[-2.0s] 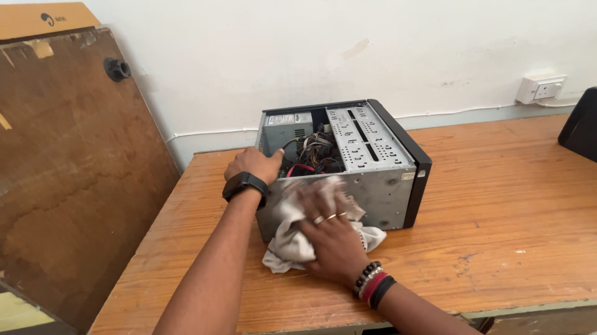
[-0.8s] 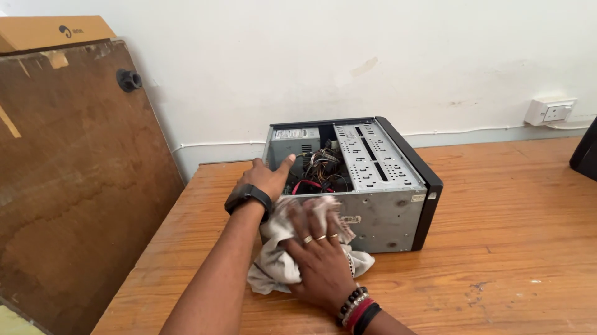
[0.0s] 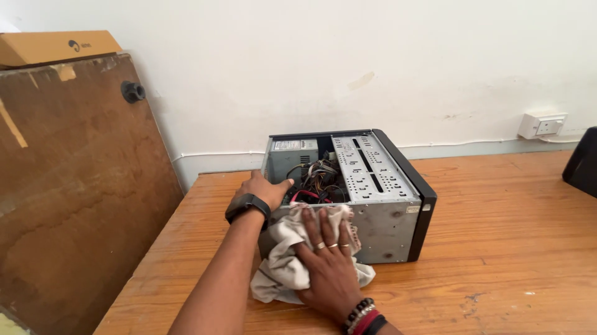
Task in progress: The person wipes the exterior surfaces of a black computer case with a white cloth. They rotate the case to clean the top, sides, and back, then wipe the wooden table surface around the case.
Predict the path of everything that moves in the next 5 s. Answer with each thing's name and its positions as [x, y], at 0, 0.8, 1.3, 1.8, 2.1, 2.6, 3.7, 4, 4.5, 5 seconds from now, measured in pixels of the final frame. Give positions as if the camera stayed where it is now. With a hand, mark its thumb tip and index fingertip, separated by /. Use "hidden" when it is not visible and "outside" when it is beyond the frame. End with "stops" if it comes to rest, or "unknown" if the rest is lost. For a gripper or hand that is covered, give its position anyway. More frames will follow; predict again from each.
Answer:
white cloth: [294, 251] [343, 257] [365, 250] [374, 262] [372, 272] [370, 276] [378, 197] [374, 186] [370, 175] [369, 175]
right hand: [301, 288]/[294, 251] [355, 285]/[338, 251] [364, 272]/[376, 224] [372, 281]/[374, 246] [378, 290]/[375, 251] [368, 295]/[359, 268] [376, 191]/[385, 179] [365, 183]/[385, 178] [361, 176]/[382, 164] [359, 174]/[381, 162]

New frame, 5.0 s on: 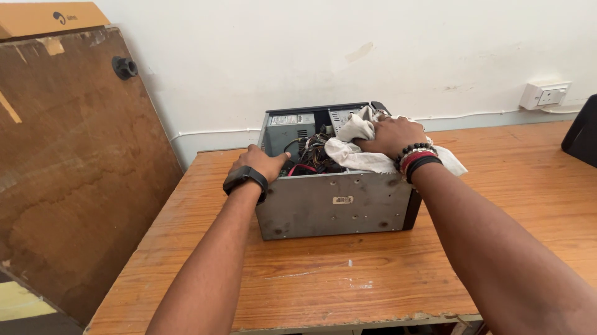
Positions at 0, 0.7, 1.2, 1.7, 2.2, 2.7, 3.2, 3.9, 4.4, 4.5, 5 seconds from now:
white cloth: [364, 146] [369, 150] [373, 154] [380, 152] [366, 158] [327, 161] [308, 166] [348, 198] [332, 215] [322, 224] [345, 205]
left hand: [289, 156]/[255, 155] [290, 154]/[257, 155] [289, 152]/[259, 155] [288, 151]/[257, 154] [288, 155]/[255, 153] [288, 156]/[254, 154] [287, 154]/[260, 159] [286, 156]/[258, 159] [287, 153]/[253, 153] [287, 150]/[253, 148] [352, 243]/[329, 206]
right hand: [354, 145]/[376, 133] [360, 152]/[384, 141] [378, 152]/[391, 156] [382, 164]/[397, 141] [369, 164]/[382, 151] [327, 170]/[342, 154] [311, 185]/[316, 152] [345, 217]/[350, 190] [324, 243]/[335, 205] [322, 252]/[326, 213] [332, 231]/[339, 192]

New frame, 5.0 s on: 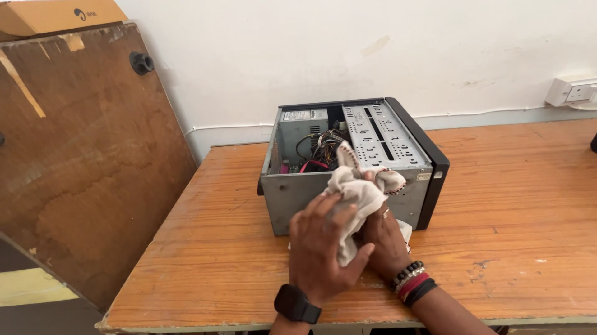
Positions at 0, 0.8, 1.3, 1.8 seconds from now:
white cloth: [356, 200] [262, 168] [269, 171] [284, 189]
left hand: [363, 239]/[340, 201] [258, 133]/[241, 120] [283, 143]/[257, 142] [280, 153]/[266, 153]
right hand: [343, 227]/[351, 187] [355, 225]/[374, 209] [371, 197]/[436, 176] [370, 203]/[449, 171]

